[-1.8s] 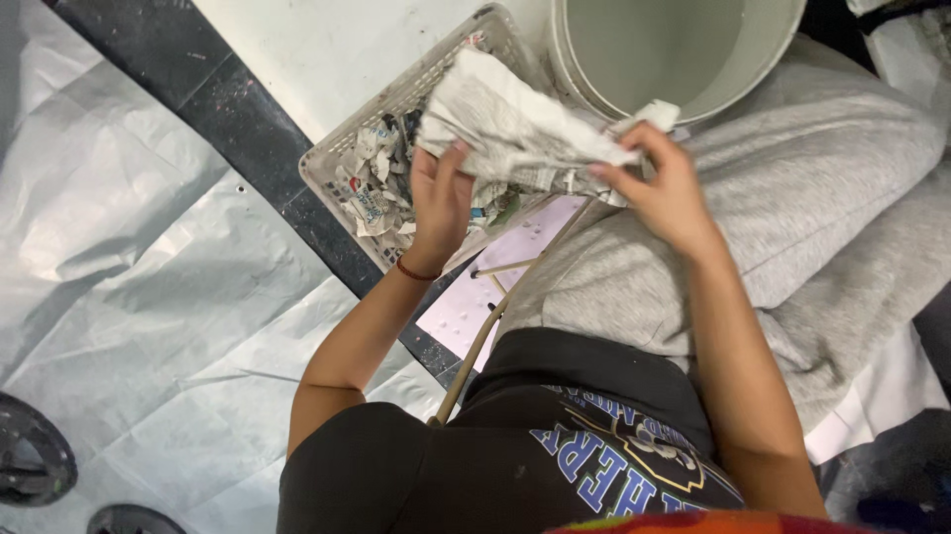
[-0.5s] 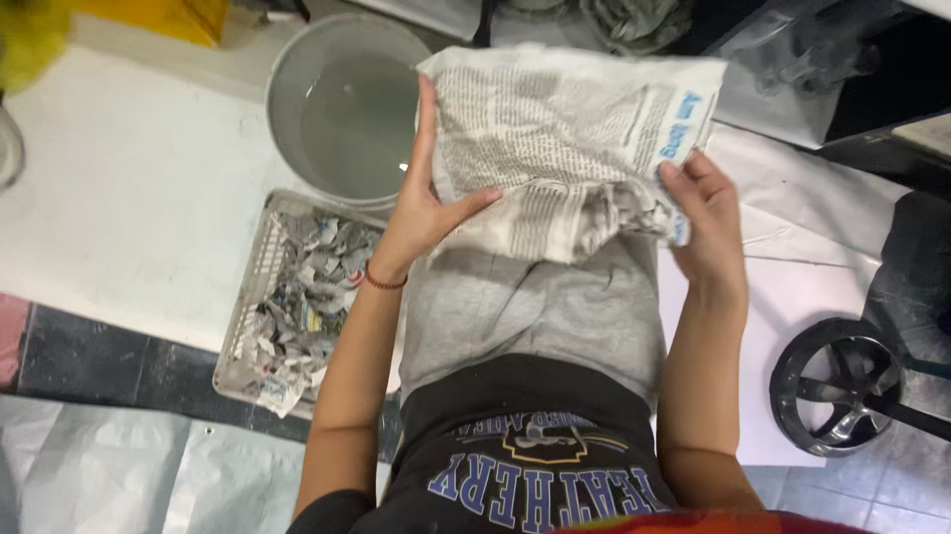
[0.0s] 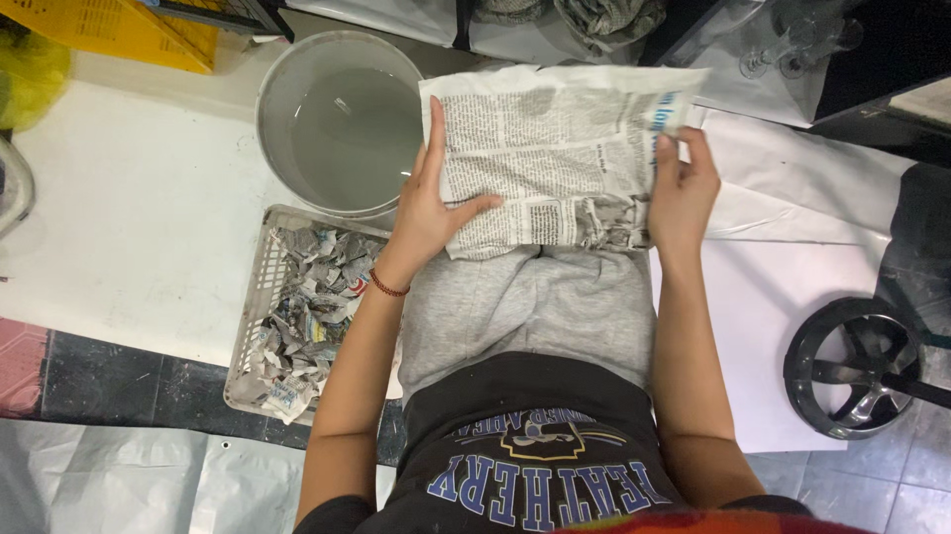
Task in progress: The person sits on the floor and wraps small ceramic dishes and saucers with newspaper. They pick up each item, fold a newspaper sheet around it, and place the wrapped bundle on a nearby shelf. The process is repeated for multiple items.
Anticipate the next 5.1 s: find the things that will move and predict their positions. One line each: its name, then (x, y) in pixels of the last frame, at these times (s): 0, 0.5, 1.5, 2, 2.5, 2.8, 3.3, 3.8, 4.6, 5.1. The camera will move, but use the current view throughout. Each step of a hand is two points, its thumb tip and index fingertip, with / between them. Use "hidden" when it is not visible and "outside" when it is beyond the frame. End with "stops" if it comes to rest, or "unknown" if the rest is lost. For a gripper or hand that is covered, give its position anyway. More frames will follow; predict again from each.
newspaper sheet with blue headline: (553, 160) (554, 154) (544, 201) (544, 166) (506, 154) (444, 128) outside outside (423, 77) (513, 156)
small blue and white bowl: hidden hidden hidden outside outside hidden hidden hidden outside (510, 185)
left hand: (500, 206)/(432, 104) (491, 180)/(434, 102) (563, 153)/(551, 134) (555, 102)/(551, 97) (489, 79)/(486, 77) (342, 6)/(363, 35) outside outside (304, 10)/outside (487, 224)/(510, 209)
right hand: (662, 138)/(662, 134) (656, 143)/(666, 138) (620, 151)/(630, 114) (631, 147)/(630, 120) (585, 128)/(585, 81) (519, 62)/outside outside outside (492, 42)/(474, 20) (595, 167)/(597, 130)

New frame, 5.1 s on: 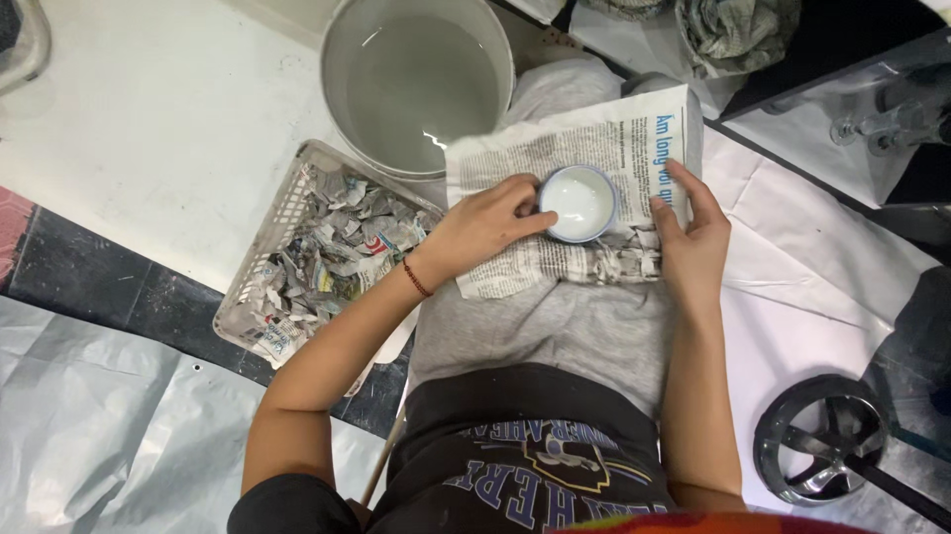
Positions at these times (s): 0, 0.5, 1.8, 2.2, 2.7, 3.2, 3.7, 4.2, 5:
newspaper sheet with blue headline: (572, 163) (571, 175) (546, 220) (571, 228) (610, 230) (602, 236) (604, 223) (589, 197) (578, 199)
small blue and white bowl: (576, 203) (614, 214) (604, 215) (617, 222) (633, 229) hidden hidden hidden hidden
left hand: (527, 227)/(557, 220) (581, 255)/(574, 229) (533, 159)/(533, 157) (606, 246)/(616, 210) (600, 245)/(604, 208) (597, 252)/(606, 216) (600, 249)/(607, 235) (603, 252)/(630, 209) (519, 244)/(522, 201)
right hand: (654, 200)/(668, 162) (653, 158)/(688, 116) (625, 209)/(607, 199) (623, 210)/(614, 188) (655, 276)/(685, 233) (643, 240)/(651, 230) (593, 269)/(611, 228) (605, 248)/(615, 207) (578, 245)/(568, 211)

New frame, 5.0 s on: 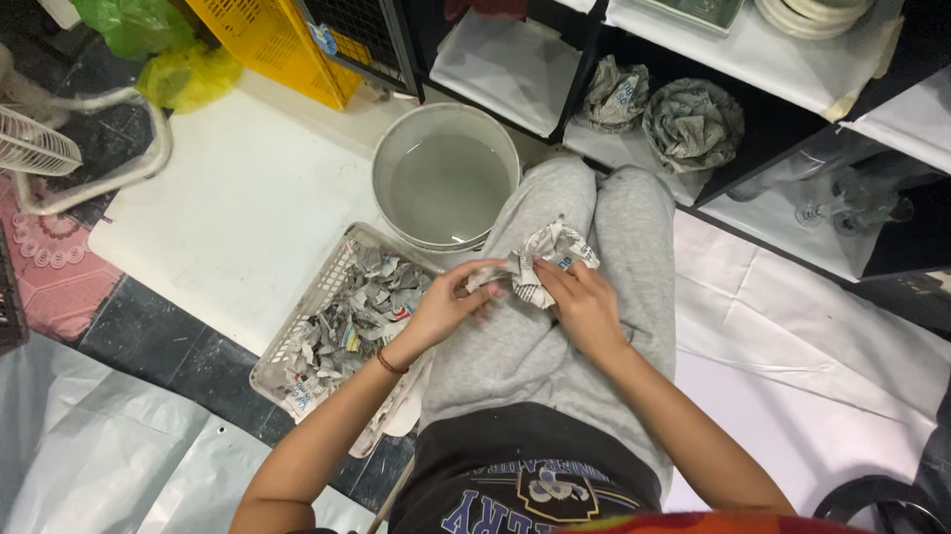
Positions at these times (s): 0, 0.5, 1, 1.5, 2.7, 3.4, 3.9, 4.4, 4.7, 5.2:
newspaper sheet with blue headline: (547, 263) (548, 266) (554, 266) (554, 268) (509, 203) (509, 152) (492, 145) (504, 54) outside outside
left hand: (497, 297)/(502, 264) (529, 293)/(546, 265) (535, 305)/(545, 281) (546, 279)/(532, 247) (472, 178)/(483, 134) (468, 172)/(456, 137) (455, 128)/(453, 118) (444, 35)/outside outside outside
right hand: (550, 303)/(538, 271) (553, 307)/(544, 291) (555, 308)/(555, 289) (560, 276)/(594, 238) (494, 180)/(503, 140) (493, 144)/(485, 79) (471, 143)/(470, 68) (471, 51)/outside outside outside

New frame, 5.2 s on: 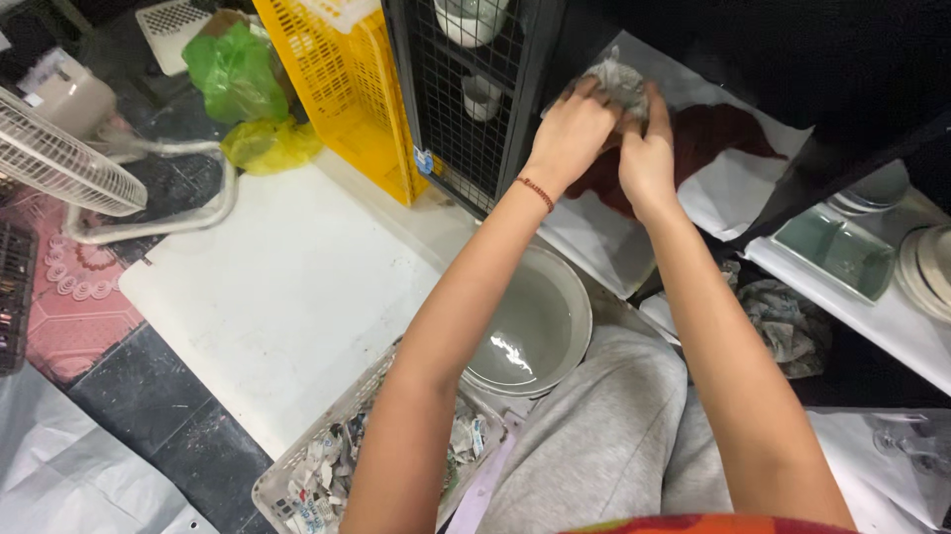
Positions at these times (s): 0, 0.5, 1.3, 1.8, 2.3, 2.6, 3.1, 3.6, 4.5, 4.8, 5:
newspaper sheet with blue headline: (617, 86) (641, 95) (611, 52) (611, 52) (611, 52) (611, 52) (611, 52) hidden hidden hidden hidden
left hand: (608, 131)/(612, 108) (626, 129)/(619, 77) (807, 369)/(804, 296) outside outside/(808, 530) outside/(614, 455) (441, 427)/(430, 381) (434, 420)/(408, 403) (429, 408)/(424, 406) (427, 410)/(418, 399) (426, 396)/(413, 380)
right hand: (631, 116)/(650, 84) (645, 154)/(671, 100) (816, 359)/(819, 300) outside outside (641, 529)/(624, 461) (450, 415)/(431, 384) (426, 419)/(417, 404) (456, 405)/(451, 386) (437, 424)/(441, 384) (461, 415)/(463, 388)

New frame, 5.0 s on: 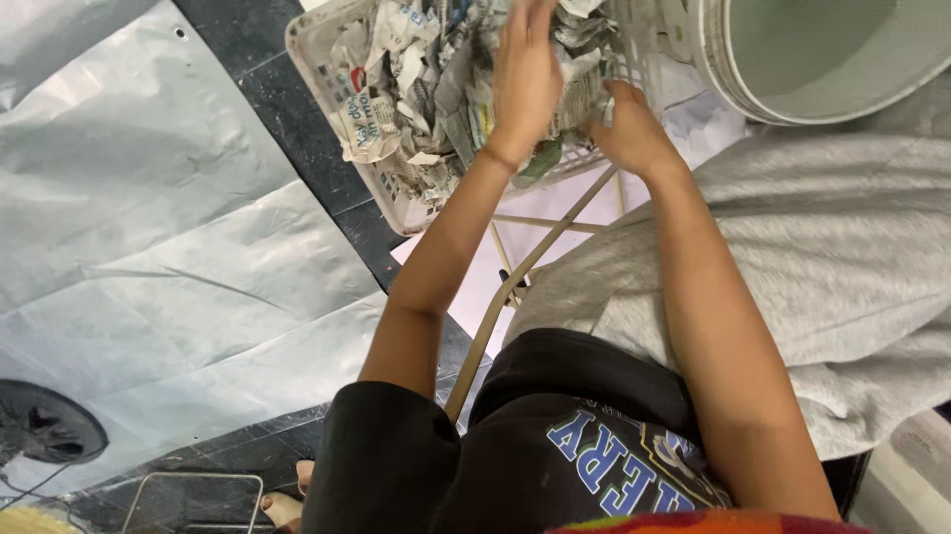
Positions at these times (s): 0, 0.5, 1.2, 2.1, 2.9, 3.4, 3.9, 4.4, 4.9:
newspaper sheet with light blue panel: (582, 67) (544, 46) (762, 288) outside outside outside outside outside outside
small brown ceramic cup: hidden hidden hidden hidden hidden hidden (903, 444) (753, 434) (757, 428)
left hand: (549, 54)/(544, 9) (513, 60)/(529, 44) (630, 252)/(638, 231) (941, 511)/(918, 474) outside unknown
right hand: (586, 120)/(610, 77) (640, 47)/(626, 50) (900, 385)/(920, 385) outside unknown

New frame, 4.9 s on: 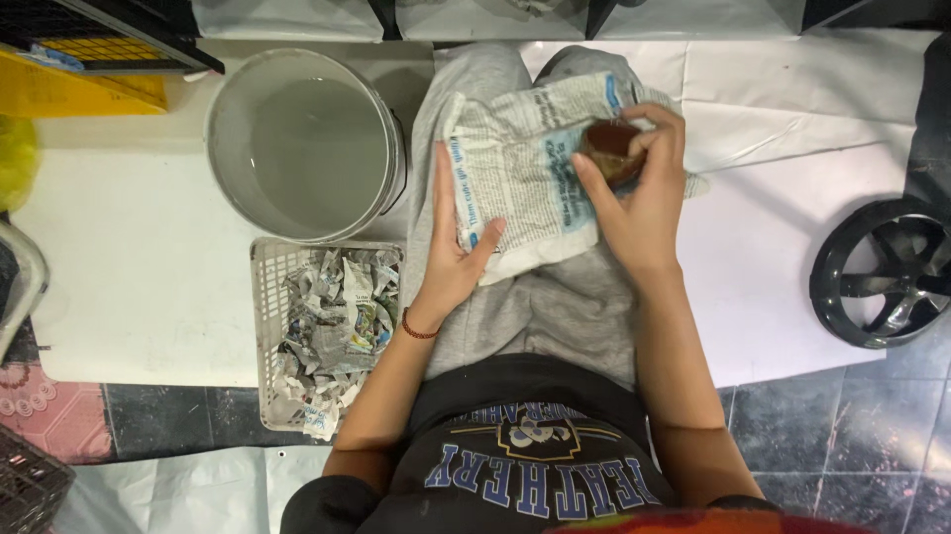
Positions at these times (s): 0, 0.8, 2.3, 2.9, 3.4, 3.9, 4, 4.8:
newspaper sheet with light blue panel: (538, 175) (573, 180) (593, 182) (571, 215) (587, 240) (600, 220) (601, 224) (578, 218)
small brown ceramic cup: (611, 151) (569, 193) hidden hidden hidden hidden hidden hidden
left hand: (500, 224)/(444, 148) (499, 234)/(452, 158) (575, 232)/(579, 212) (573, 160)/(571, 126) (584, 211)/(593, 196) (578, 213)/(582, 196) (581, 211)/(586, 194) (567, 193)/(573, 175)
right hand: (576, 160)/(632, 154) (544, 224)/(581, 158) (624, 200)/(622, 177) (608, 217)/(601, 192) (610, 205)/(616, 195) (653, 193)/(664, 181) (650, 194)/(665, 184) (592, 217)/(591, 202)

